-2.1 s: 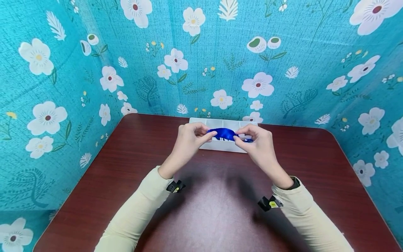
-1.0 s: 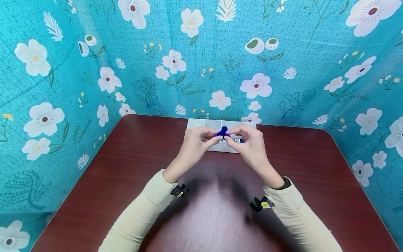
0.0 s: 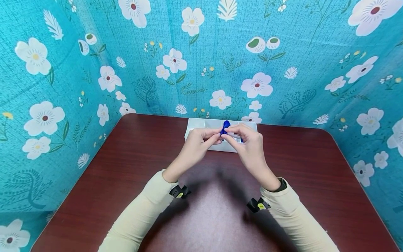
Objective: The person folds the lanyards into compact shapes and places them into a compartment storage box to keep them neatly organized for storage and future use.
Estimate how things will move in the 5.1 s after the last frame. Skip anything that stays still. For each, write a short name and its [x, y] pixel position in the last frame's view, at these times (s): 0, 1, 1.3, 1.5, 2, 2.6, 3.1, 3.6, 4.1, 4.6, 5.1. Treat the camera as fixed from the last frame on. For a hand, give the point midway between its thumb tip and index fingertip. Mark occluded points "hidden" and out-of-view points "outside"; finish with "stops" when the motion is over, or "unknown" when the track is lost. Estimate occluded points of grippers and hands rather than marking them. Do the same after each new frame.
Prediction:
blue lanyard with white clip: [225, 129] [220, 140] [223, 144] [224, 144] [226, 140] [227, 133] [225, 128] [224, 127] [226, 128] [229, 127] [231, 129]
left hand: [226, 133] [229, 139] [228, 145] [229, 145] [231, 140] [231, 134] [228, 128] [226, 128] [227, 128] [218, 123] [203, 120]
right hand: [227, 133] [230, 146] [234, 146] [235, 145] [237, 140] [240, 130] [237, 128] [235, 127] [237, 125] [240, 125] [242, 126]

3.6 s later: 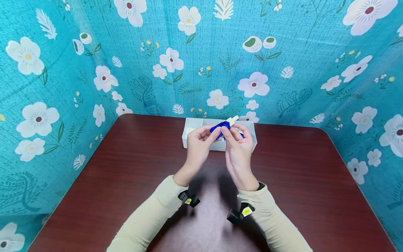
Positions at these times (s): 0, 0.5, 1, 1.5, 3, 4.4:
blue lanyard with white clip: [221, 127] [223, 128] [226, 127] [228, 129] [224, 129] [200, 126]
left hand: [223, 128] [224, 128] [215, 123] [200, 120] [188, 125] [188, 126]
right hand: [232, 126] [234, 125] [237, 125] [239, 125] [233, 127] [205, 122]

